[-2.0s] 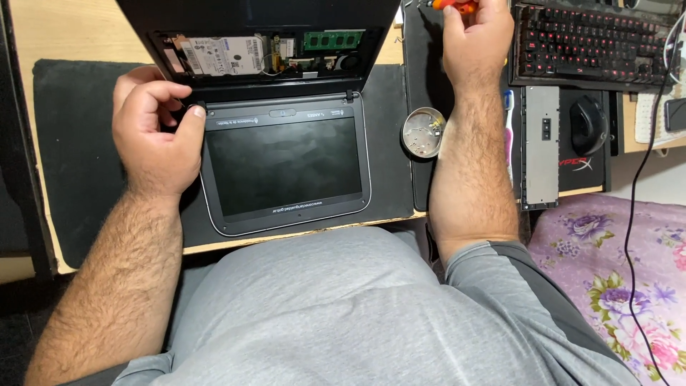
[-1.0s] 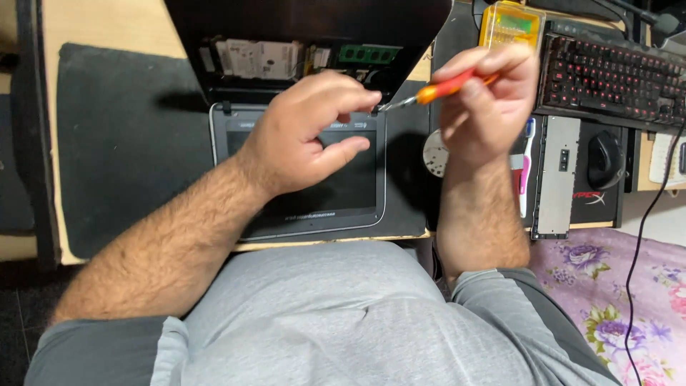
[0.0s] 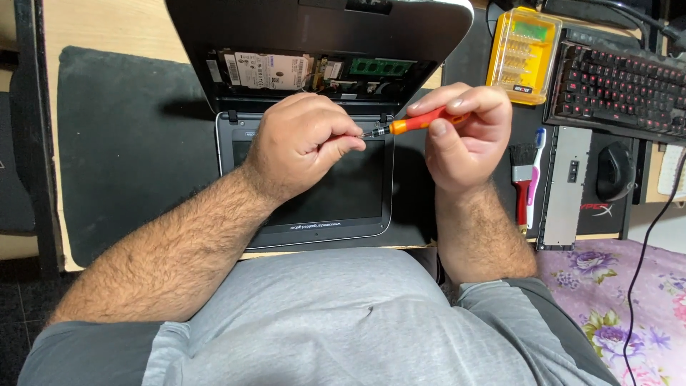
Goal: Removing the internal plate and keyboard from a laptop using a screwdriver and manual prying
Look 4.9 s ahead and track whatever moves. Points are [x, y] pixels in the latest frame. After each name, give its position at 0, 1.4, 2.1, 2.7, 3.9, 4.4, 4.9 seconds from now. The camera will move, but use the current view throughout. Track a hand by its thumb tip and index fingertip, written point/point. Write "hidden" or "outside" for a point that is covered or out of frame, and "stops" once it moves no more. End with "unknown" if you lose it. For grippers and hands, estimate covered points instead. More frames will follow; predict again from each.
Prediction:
red and orange screwdriver: [416, 122] [401, 143] [405, 146] [403, 142] [368, 158] [396, 140] [399, 140]
left hand: [366, 132]/[361, 135] [366, 150]/[360, 151] [360, 139]/[356, 133] [354, 155]/[353, 147] [353, 175]/[351, 158] [347, 162]/[355, 140] [356, 158]/[360, 150]
right hand: [436, 119]/[457, 111] [405, 148]/[424, 143] [405, 150]/[425, 137] [395, 144]/[411, 133] [354, 157]/[355, 149] [390, 138]/[400, 127] [404, 140]/[421, 130]

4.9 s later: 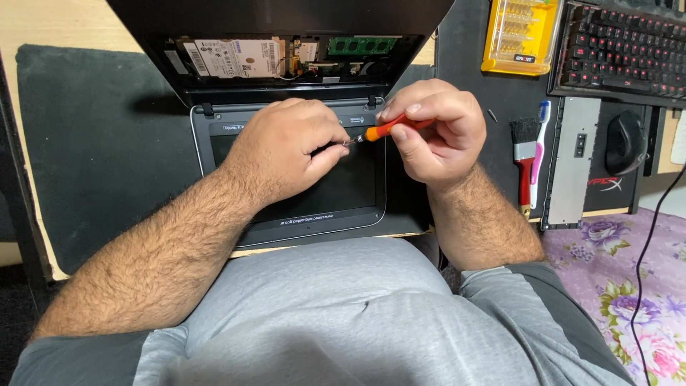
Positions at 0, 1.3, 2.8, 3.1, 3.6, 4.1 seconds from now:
red and orange screwdriver: [386, 129] [390, 132] [394, 104] [393, 104] [387, 105] [388, 99]
left hand: [344, 148]/[348, 139] [349, 143]/[348, 145] [345, 167]/[339, 142] stops
right hand: [391, 128]/[409, 116] [396, 133]/[415, 122] [396, 105]/[402, 85] [392, 102]/[399, 86] [391, 107]/[388, 87] [386, 106]/[392, 90]

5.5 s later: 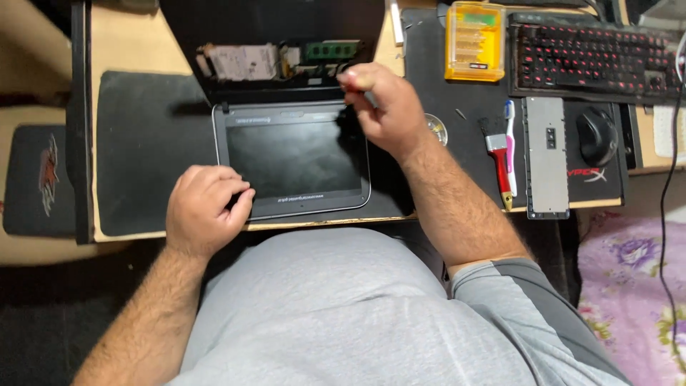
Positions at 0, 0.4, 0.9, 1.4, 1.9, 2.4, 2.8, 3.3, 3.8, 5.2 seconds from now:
red and orange screwdriver: [350, 88] [353, 87] [355, 90] [357, 83] [360, 89] [358, 86] [357, 89] [356, 95] [475, 38] [451, 40]
left hand: [248, 189]/[246, 187] [246, 189]/[246, 190] [247, 187]/[246, 190] [247, 185]/[244, 183] [249, 187]/[243, 178] [248, 189]/[243, 184] [249, 189]/[244, 186] [250, 190]/[245, 184] [267, 202]/[248, 189] [261, 201]/[253, 191]
right hand: [351, 92]/[352, 85] [352, 86]/[355, 78] [342, 96]/[359, 77] [353, 89]/[360, 78] [344, 92]/[357, 79] [353, 90]/[361, 78] [351, 93]/[358, 80] [350, 96]/[354, 87] [447, 23]/[468, 26] [469, 49]/[481, 48]

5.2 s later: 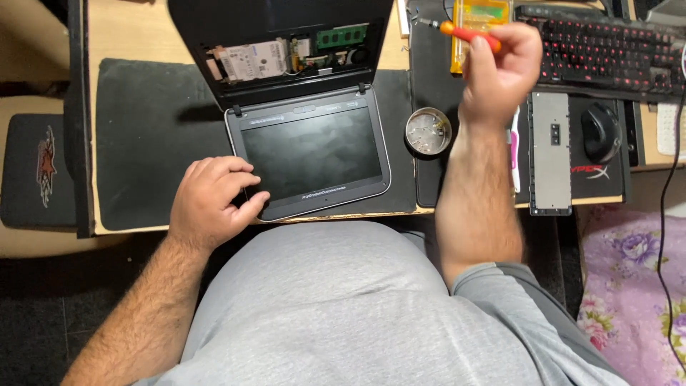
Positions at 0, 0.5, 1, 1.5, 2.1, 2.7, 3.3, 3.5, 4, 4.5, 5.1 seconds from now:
red and orange screwdriver: [461, 32] [313, 143] [307, 153] [307, 154] [303, 158] [302, 159] [307, 157] [307, 159] stops
left hand: [265, 195]/[257, 184] [274, 184]/[265, 165] [264, 172]/[261, 159] [261, 167]/[264, 166] [259, 167]/[259, 168] [261, 167]/[260, 168] [263, 169]/[263, 167] [264, 169]/[265, 167] [262, 166]/[264, 166] [266, 172]/[266, 174] [266, 174]/[268, 179]
right hand: [479, 42]/[492, 41] [338, 143]/[347, 129] [328, 150]/[336, 138] [329, 152]/[336, 139] [322, 156]/[330, 143] [322, 157]/[329, 143] [327, 155]/[335, 141] [327, 158]/[334, 145] [327, 160]/[335, 148] [324, 164]/[334, 154] [325, 166]/[333, 157]

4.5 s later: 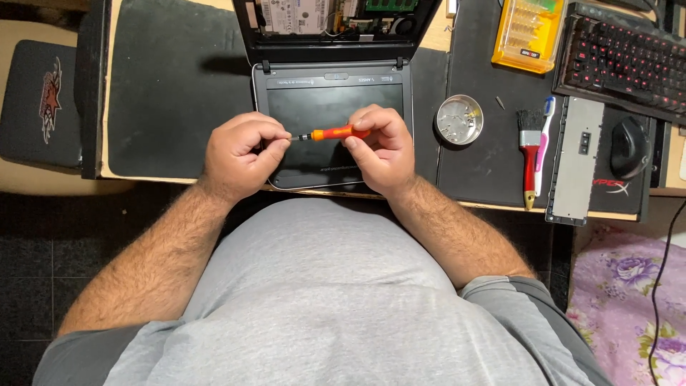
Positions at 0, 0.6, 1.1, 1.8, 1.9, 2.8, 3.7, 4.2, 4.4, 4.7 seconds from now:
red and orange screwdriver: [331, 133] [332, 134] [335, 145] [337, 143] [336, 143] [336, 143] [336, 150] [346, 136] stops
left hand: [287, 136]/[287, 138] [287, 138]/[288, 144] [296, 142]/[293, 147] [295, 142]/[294, 146] [296, 142]/[295, 147] [297, 145]/[296, 148] [308, 151]/[302, 151] [305, 157]/[300, 142] [304, 154]/[301, 136] [306, 151]/[301, 145]
right hand: [348, 136]/[361, 127] [350, 139]/[360, 130] [341, 151]/[345, 137] [343, 148]/[347, 138] [342, 149]/[347, 138] [340, 148]/[343, 139] [333, 158]/[338, 148] [345, 142]/[354, 128] [348, 139]/[359, 125] [345, 143]/[355, 130]

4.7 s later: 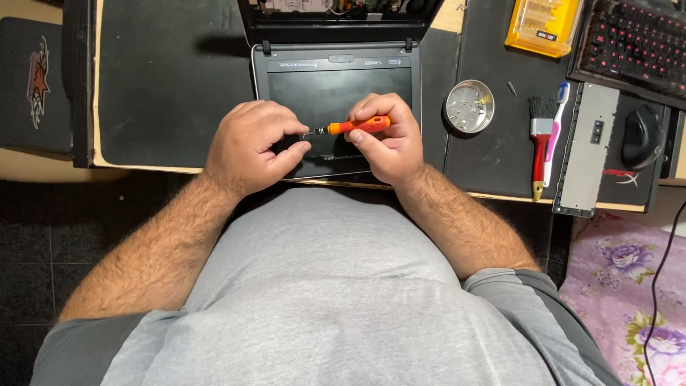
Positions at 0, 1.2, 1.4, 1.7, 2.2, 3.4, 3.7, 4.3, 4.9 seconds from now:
red and orange screwdriver: [349, 127] [335, 120] [318, 64] [293, 153] [283, 171] [266, 173] [261, 173] [268, 176] [268, 173]
left hand: [309, 138]/[305, 132] [298, 137]/[289, 102] [233, 87]/[233, 70] [270, 175]/[267, 157] [279, 180]/[266, 165] [282, 173]/[272, 177] [291, 176]/[277, 169] [287, 177]/[277, 174] [287, 184]/[276, 167]
right hand: [351, 131]/[361, 117] [327, 132]/[361, 101] [325, 76]/[354, 48] [302, 159]/[300, 134] [290, 173]/[284, 166] [262, 185]/[251, 178] [255, 189]/[250, 170] [261, 184]/[261, 171] [253, 187]/[264, 169]

